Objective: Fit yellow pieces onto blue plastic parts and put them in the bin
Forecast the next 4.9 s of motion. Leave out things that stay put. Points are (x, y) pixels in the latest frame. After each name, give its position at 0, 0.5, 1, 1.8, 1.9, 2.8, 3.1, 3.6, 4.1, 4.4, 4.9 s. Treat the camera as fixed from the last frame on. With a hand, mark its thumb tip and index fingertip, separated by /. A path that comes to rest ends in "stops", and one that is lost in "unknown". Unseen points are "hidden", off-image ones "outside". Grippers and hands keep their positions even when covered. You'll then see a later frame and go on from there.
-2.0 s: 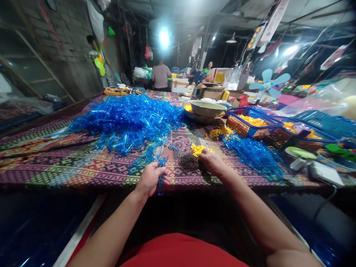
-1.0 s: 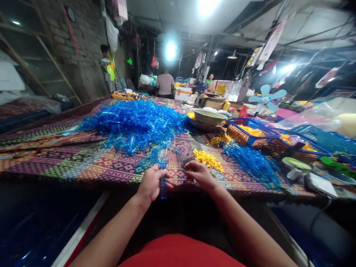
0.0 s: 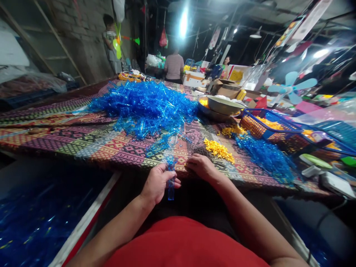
translucent blue plastic part: (171, 180) (173, 154) (175, 146) (178, 146) (176, 150) (177, 148) (182, 147) (179, 149) stops
translucent blue plastic part: hidden hidden hidden hidden hidden hidden hidden hidden hidden (175, 133) (177, 153)
left hand: (177, 172)/(176, 170) (176, 160)/(177, 156) (175, 150)/(175, 151) (180, 149)/(179, 148) (179, 150)/(178, 151) (177, 153)/(173, 152) (180, 152)/(178, 151) (170, 131)/(169, 133) (176, 131)/(176, 131) (176, 136)/(181, 134) (177, 154)/(178, 153)
right hand: (187, 164)/(187, 166) (186, 161)/(186, 164) (186, 155)/(186, 158) (186, 159)/(184, 151) (182, 164)/(179, 156) (183, 159)/(184, 161) (184, 159)/(185, 162) (184, 157)/(184, 160) (185, 156)/(185, 161) (190, 149)/(186, 148) (188, 157)/(184, 154)

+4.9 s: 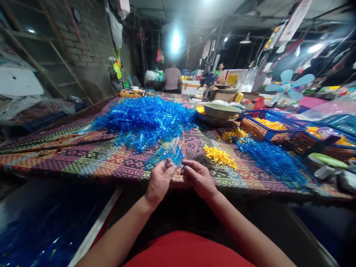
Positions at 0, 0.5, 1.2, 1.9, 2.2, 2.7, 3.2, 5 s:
translucent blue plastic part: (174, 165) (166, 188) (176, 198) (172, 197) (180, 202) (180, 205) (178, 204) (184, 181)
left hand: (174, 166)/(175, 165) (170, 175)/(170, 175) (181, 186)/(182, 182) (180, 179)/(180, 187) (189, 184)/(188, 191) (188, 185)/(187, 193) (184, 184)/(184, 192) (188, 185)/(187, 190)
right hand: (185, 169)/(181, 165) (187, 166)/(186, 169) (178, 179)/(176, 180) (210, 169)/(209, 171) (209, 173)/(209, 177) (209, 173)/(208, 176) (200, 174)/(199, 178) (191, 182)/(192, 184)

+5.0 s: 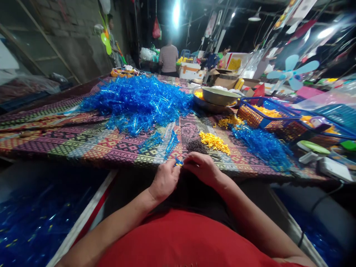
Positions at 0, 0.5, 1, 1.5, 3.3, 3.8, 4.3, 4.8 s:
translucent blue plastic part: (177, 163) (178, 164) (177, 164) (178, 165) (179, 167) (179, 168) (181, 168) (179, 173)
left hand: (181, 166)/(180, 171) (178, 166)/(180, 170) (179, 166)/(179, 174) (179, 169)/(178, 175) (182, 171)/(181, 178) stops

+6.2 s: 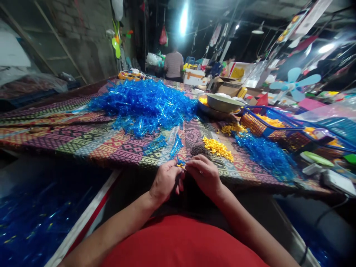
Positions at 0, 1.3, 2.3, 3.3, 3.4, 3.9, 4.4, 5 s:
translucent blue plastic part: (176, 146) (176, 146) (176, 146) (176, 146) (176, 146) (176, 146) (176, 146) (179, 153)
translucent blue plastic part: (180, 168) (187, 168) (186, 169) (184, 170) (183, 172) (176, 168) (162, 171) (156, 173)
small yellow plastic piece: (181, 166) (189, 168) (187, 170) hidden hidden hidden hidden (157, 156)
left hand: (181, 170)/(184, 174) (190, 172)/(193, 172) (187, 173)/(190, 178) (187, 172)/(191, 176) (186, 170)/(190, 177) (178, 168)/(182, 174) (163, 160)/(166, 167) (158, 158)/(158, 162)
right hand: (189, 166)/(185, 166) (196, 171)/(192, 173) (195, 171)/(192, 171) (192, 173)/(185, 169) (192, 173)/(185, 170) (181, 170)/(178, 173) (169, 158)/(166, 159) (181, 149)/(182, 149)

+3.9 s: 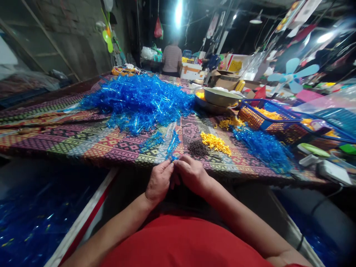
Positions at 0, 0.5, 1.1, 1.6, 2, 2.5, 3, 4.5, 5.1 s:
translucent blue plastic part: (173, 144) (173, 144) (176, 149) (166, 163) (162, 155) (164, 161) (158, 150) (156, 147) (166, 161)
translucent blue plastic part: (173, 165) (159, 168) (152, 171) (154, 164) (155, 159) (148, 162) (137, 159) (145, 167) (160, 168)
small yellow plastic piece: hidden hidden (153, 154) (152, 148) (156, 144) (144, 147) (135, 145) (145, 151) (164, 154)
left hand: (175, 165)/(179, 171) (160, 157)/(163, 164) (154, 155)/(155, 159) (153, 149)/(154, 152) (157, 145)/(159, 147) (147, 148)/(149, 151) (136, 147)/(139, 150) (147, 154)/(148, 156) (167, 160)/(166, 148)
right hand: (178, 167)/(176, 170) (166, 155)/(163, 156) (178, 146)/(179, 145) (172, 158)/(170, 152) (165, 154)/(169, 149) (174, 146)/(172, 142) (163, 159)/(161, 151) (161, 154)/(162, 153) (173, 156)/(170, 151)

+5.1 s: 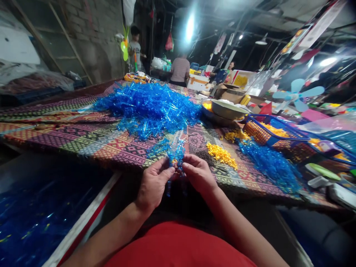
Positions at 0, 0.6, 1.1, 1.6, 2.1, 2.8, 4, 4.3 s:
translucent blue plastic part: (182, 171) (186, 170) (185, 166) (185, 167) (186, 165) (184, 162) (183, 161) (182, 167)
translucent blue plastic part: (170, 176) (178, 176) (179, 175) (180, 173) (182, 172) (180, 168) (179, 169) (179, 176)
small yellow plastic piece: (174, 162) (182, 163) (184, 162) (184, 160) hidden hidden hidden hidden
left hand: (177, 168)/(177, 157) (185, 169)/(186, 157) (185, 169)/(189, 161) (183, 167)/(188, 160) (183, 169)/(181, 156) (181, 173)/(180, 164) (182, 172)/(184, 164) (182, 173)/(185, 168)
right hand: (183, 165)/(180, 159) (188, 165)/(186, 159) (186, 167)/(186, 164) (184, 164)/(189, 163) (185, 163)/(185, 163) stops

